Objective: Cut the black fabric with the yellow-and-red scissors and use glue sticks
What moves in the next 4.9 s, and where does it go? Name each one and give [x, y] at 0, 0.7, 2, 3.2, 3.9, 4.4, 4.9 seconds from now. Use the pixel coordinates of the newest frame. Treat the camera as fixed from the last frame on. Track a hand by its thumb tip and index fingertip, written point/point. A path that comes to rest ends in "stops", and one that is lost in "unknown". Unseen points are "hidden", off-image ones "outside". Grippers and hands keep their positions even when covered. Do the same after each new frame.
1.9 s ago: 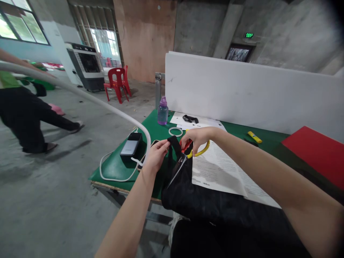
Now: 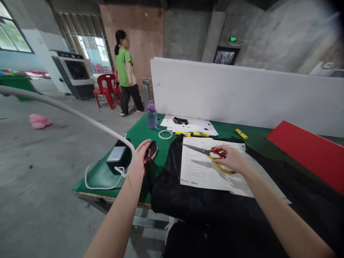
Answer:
yellow-and-red scissors: [213, 156] [227, 154] [254, 162] [262, 161] [267, 168] stops
black fabric: hidden [221, 206] [171, 182] stops
right hand: [213, 160]/[214, 152] [229, 157]/[233, 150] [258, 164]/[258, 162] [266, 160]/[268, 155] [217, 155]/[219, 147] [217, 155]/[219, 148] [211, 141]/[208, 136]

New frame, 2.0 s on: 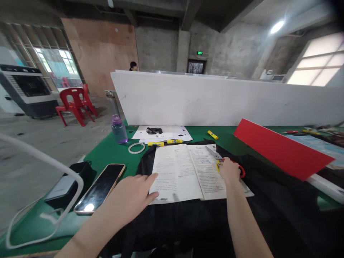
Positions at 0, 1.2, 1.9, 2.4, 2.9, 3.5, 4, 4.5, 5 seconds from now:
yellow-and-red scissors: [223, 161] [229, 158] [234, 165] stops
left hand: [155, 192]/[158, 178] [158, 164]/[159, 158] [159, 166]/[158, 158] [159, 157]/[156, 155] [156, 154]/[156, 150] stops
right hand: [224, 163]/[224, 161] [229, 158]/[232, 153] [188, 161]/[191, 152] [188, 161]/[190, 153] [179, 149]/[177, 144] [159, 146]/[160, 143] [161, 143]/[161, 140] stops

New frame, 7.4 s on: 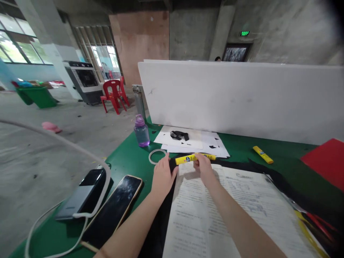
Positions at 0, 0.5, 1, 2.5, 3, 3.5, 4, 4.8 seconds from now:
yellow glue stick: [185, 159] [179, 164] [180, 159] [172, 159] stops
yellow glue stick: [208, 156] [208, 156] [208, 156] [187, 162] [187, 170] [186, 172] [193, 161] [193, 160]
yellow glue stick cap: hidden hidden hidden [182, 161] [183, 172] [181, 174] [167, 159] [165, 156]
left hand: [176, 167]/[172, 155] [182, 170]/[179, 165] [177, 165]/[174, 167] [172, 164]/[173, 152] [185, 174]/[182, 172] [187, 175]/[179, 182] [170, 158]/[169, 159] [169, 165]/[168, 156]
right hand: [194, 153]/[197, 160] [189, 155]/[185, 155] [195, 155]/[193, 152] [184, 164]/[184, 160] [186, 165]/[188, 171] [188, 166]/[187, 172] [197, 157]/[194, 159] [197, 156]/[194, 160]

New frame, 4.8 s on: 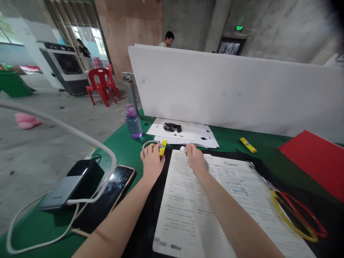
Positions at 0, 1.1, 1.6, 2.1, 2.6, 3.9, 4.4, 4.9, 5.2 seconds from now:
yellow glue stick: [185, 150] [183, 153] [171, 149] [171, 148] [170, 149] [178, 143] [187, 144] [179, 150] [185, 145]
yellow glue stick cap: [158, 146] [151, 144] stops
left hand: [162, 154]/[161, 146] [168, 157]/[169, 151] [168, 148]/[166, 149] [168, 148]/[166, 148] [166, 148]/[164, 148] [168, 150]/[162, 143] [184, 175]/[185, 161] [184, 174]/[184, 160] [183, 173]/[181, 158]
right hand: [189, 145]/[186, 149] [187, 149]/[185, 149] [176, 152]/[178, 148] [180, 145]/[178, 155] [180, 146]/[177, 157] [182, 145]/[181, 148] [193, 141]/[191, 143] [180, 149]/[182, 146] [185, 145]/[185, 141]

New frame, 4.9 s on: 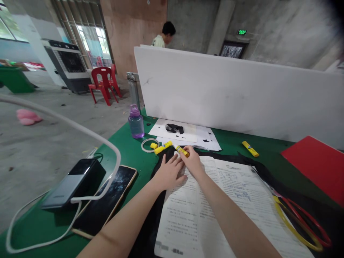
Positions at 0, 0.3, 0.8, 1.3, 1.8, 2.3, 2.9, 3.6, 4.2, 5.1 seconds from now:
yellow glue stick: [182, 151] [189, 147] [182, 151] [188, 147] [182, 151] [180, 151] [185, 150] [184, 149] [193, 147] [188, 142]
left hand: [187, 176]/[187, 162] [186, 175]/[184, 160] [186, 175]/[183, 159] [186, 175]/[183, 159] [186, 175]/[183, 159] [186, 175]/[183, 158] [186, 175]/[182, 159] [186, 174]/[182, 159] [181, 168]/[177, 154] [176, 164]/[170, 152]
right hand: [183, 151]/[184, 148] [189, 146]/[188, 143] [181, 150]/[181, 148] [187, 148]/[186, 143] [182, 152]/[181, 146] [180, 151]/[179, 148] [185, 148]/[185, 147] [182, 150]/[182, 145] [196, 143]/[193, 145] [182, 141]/[184, 144]

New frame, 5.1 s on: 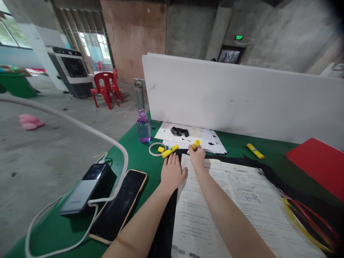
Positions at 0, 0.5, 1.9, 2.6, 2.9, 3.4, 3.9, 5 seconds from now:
yellow glue stick: [196, 145] [199, 145] [189, 147] [200, 145] [202, 146] [190, 147] [201, 145] [195, 145]
right hand: [190, 144]/[191, 147] [193, 143]/[193, 145] [183, 148]/[184, 150] [195, 142]/[195, 147] [196, 142]/[193, 148] [185, 147]/[187, 148] [196, 142]/[194, 147] [189, 144]/[189, 147]

